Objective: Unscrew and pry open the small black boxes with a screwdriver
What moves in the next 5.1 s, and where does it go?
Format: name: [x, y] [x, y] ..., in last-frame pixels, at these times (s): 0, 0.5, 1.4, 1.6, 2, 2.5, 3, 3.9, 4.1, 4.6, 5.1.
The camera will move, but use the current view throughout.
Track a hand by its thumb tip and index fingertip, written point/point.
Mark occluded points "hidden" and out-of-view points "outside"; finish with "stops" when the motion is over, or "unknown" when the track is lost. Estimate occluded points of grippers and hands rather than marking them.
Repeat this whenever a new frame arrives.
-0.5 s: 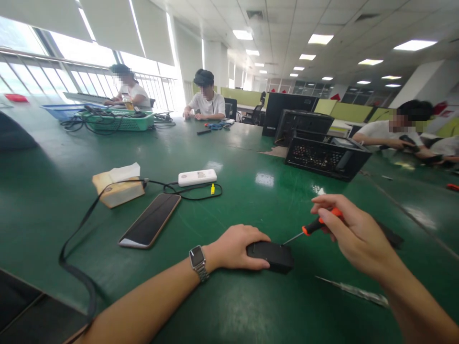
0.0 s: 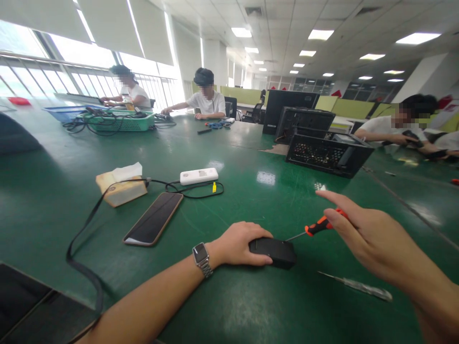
orange and black screwdriver: [316, 227] [317, 226] [315, 222] [317, 224] [315, 225] [314, 224] [315, 220] [328, 226] [335, 228] [324, 241] [322, 241]
clear-handled tester screwdriver: [357, 286] [357, 286] [357, 286] [357, 286] [357, 286] [357, 286] [357, 286] [357, 286] [357, 286] [357, 286] [340, 277]
small black box: [275, 255] [274, 254] [273, 254] [275, 255] [274, 256] [274, 254] [274, 254] [273, 253] [273, 254] [261, 234] [259, 230]
flat black box lid: [274, 247] [273, 247] [273, 247] [274, 248] [274, 249] [274, 247] [273, 247] [273, 246] [272, 247] [261, 227] [259, 224]
left hand: [272, 266]/[275, 241] [272, 265]/[275, 241] [272, 265]/[275, 241] [272, 266]/[274, 242] [272, 267]/[275, 242] [272, 265]/[272, 242] [271, 265]/[272, 242] [271, 263]/[272, 241] [270, 263]/[271, 240] [257, 237]/[255, 223] [256, 233]/[254, 221]
right hand: [326, 214]/[316, 194] [331, 226]/[321, 211] [329, 214]/[311, 199] [334, 215]/[315, 202] [330, 215]/[315, 200] [327, 218]/[317, 211] [332, 215]/[322, 202] [353, 228]/[338, 218] [356, 231]/[351, 223] [336, 254]/[339, 249] [355, 288]/[358, 287]

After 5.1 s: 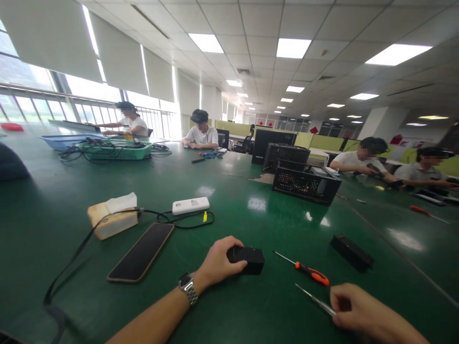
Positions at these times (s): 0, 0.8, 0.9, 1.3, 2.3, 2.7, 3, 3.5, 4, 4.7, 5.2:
clear-handled tester screwdriver: [321, 304] [304, 276] [303, 279] [305, 282] [304, 285] [303, 282] [305, 283] [305, 286] [292, 288] [295, 290] [294, 293]
small black box: [247, 260] [255, 273] [255, 275] [256, 277] [255, 281] [256, 284] stops
flat black box lid: [247, 253] [255, 264] [256, 266] [257, 269] [256, 273] [257, 276] stops
left hand: [245, 263]/[243, 250] [249, 275]/[249, 259] [250, 277]/[250, 261] [251, 279]/[251, 263] [251, 284]/[251, 268] [253, 287]/[252, 269] [256, 291]/[256, 270] [254, 294]/[255, 271] stops
right hand: [338, 318]/[341, 317] [309, 279]/[306, 281] [307, 283]/[304, 284] [311, 286]/[309, 287] [310, 287]/[308, 291] [315, 288]/[307, 286] [323, 289]/[317, 281] [320, 288]/[314, 277] [302, 299]/[295, 290] [302, 282]/[313, 305] [299, 282]/[303, 308]

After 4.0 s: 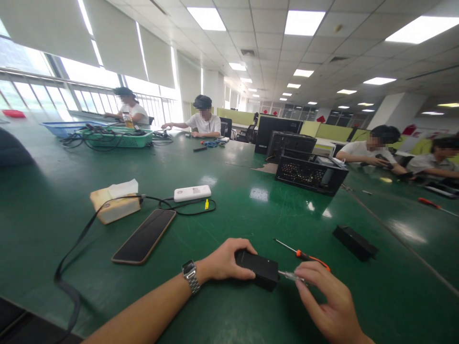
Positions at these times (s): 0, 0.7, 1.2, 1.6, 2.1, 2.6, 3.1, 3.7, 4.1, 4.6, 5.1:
clear-handled tester screwdriver: [292, 276] [296, 277] [295, 280] [301, 283] [300, 282] [290, 278] [283, 280] [290, 282] stops
right hand: [301, 286]/[295, 277] [302, 269]/[311, 291] [298, 269]/[302, 293] [299, 272]/[310, 298] [299, 271]/[309, 296] [290, 275]/[295, 283] [282, 275]/[282, 289] [292, 284]/[287, 283] [295, 280]/[298, 296] [295, 282]/[298, 299] [294, 284]/[298, 296]

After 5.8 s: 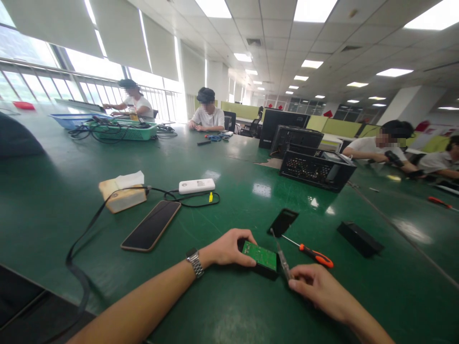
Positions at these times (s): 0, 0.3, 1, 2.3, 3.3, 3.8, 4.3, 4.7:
flat black box lid: [283, 223] [284, 187] [280, 180] [280, 180] [283, 184] [284, 185] [284, 187] [279, 207]
left hand: [255, 268]/[256, 251] [255, 269]/[256, 251] [255, 269]/[256, 250] [252, 274]/[254, 252] [260, 263]/[257, 258] [261, 260]/[257, 256] [259, 261]/[257, 256] [258, 274]/[258, 252]
right hand: [290, 283]/[295, 291] [290, 282]/[295, 291] [293, 269]/[303, 276] [282, 192]/[283, 189] [284, 188]/[284, 185] [282, 186]/[290, 180] [282, 192]/[288, 187] [287, 205]/[290, 211]

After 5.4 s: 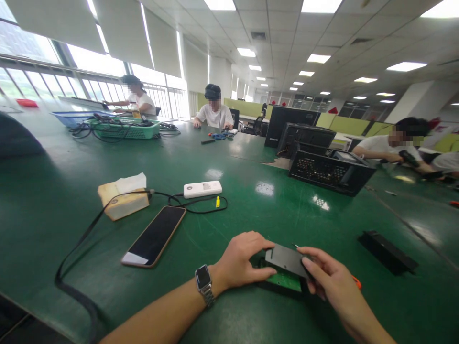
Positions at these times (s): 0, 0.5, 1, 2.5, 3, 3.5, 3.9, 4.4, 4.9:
small black box: [281, 278] [283, 274] [273, 274] hidden hidden hidden [456, 298] stops
flat black box lid: [288, 260] [283, 266] [273, 266] hidden hidden hidden outside stops
small black box: [386, 255] [386, 255] [386, 255] [386, 255] [386, 255] [386, 255] [377, 246] [326, 258] [283, 290]
flat black box lid: [392, 250] [392, 250] [392, 250] hidden hidden hidden hidden [331, 246] [293, 273]
left hand: [275, 272]/[275, 249] [277, 271]/[279, 258] [259, 242]/[262, 236] [261, 246]/[264, 242] [262, 248]/[265, 243] [264, 249]/[267, 245] [265, 251]/[268, 246] [276, 279]/[277, 248] [280, 313]/[281, 274]
right hand: [302, 259]/[294, 251] [286, 278]/[277, 252] [278, 283]/[262, 264] unknown

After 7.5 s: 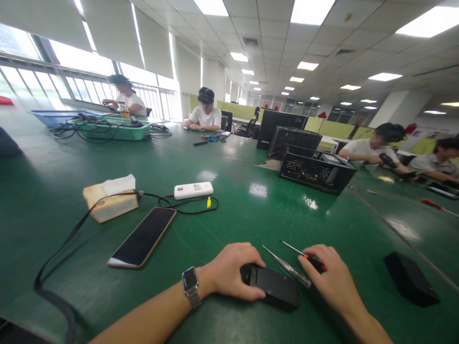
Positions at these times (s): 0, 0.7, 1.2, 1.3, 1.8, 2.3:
orange and black screwdriver: [311, 260] [311, 260] [311, 260] [311, 260] [311, 260] [341, 253]
clear-handled tester screwdriver: [288, 268] [317, 266] [293, 257] [286, 261] [284, 265] [284, 265]
small black box: [273, 290] [275, 291] [275, 290] [271, 289] [267, 277] [268, 277]
flat black box lid: [276, 283] [277, 285] [277, 284] [273, 281] [268, 270] [268, 269]
left hand: [265, 304]/[266, 270] [267, 308]/[267, 272] [264, 304]/[266, 273] [259, 296]/[263, 269] [259, 281]/[262, 260] [259, 285]/[263, 262]
right hand: [300, 261]/[301, 261] [334, 252]/[330, 254] [306, 262]/[306, 264] [298, 269]/[298, 272] [321, 262]/[320, 251] [361, 247]/[352, 249]

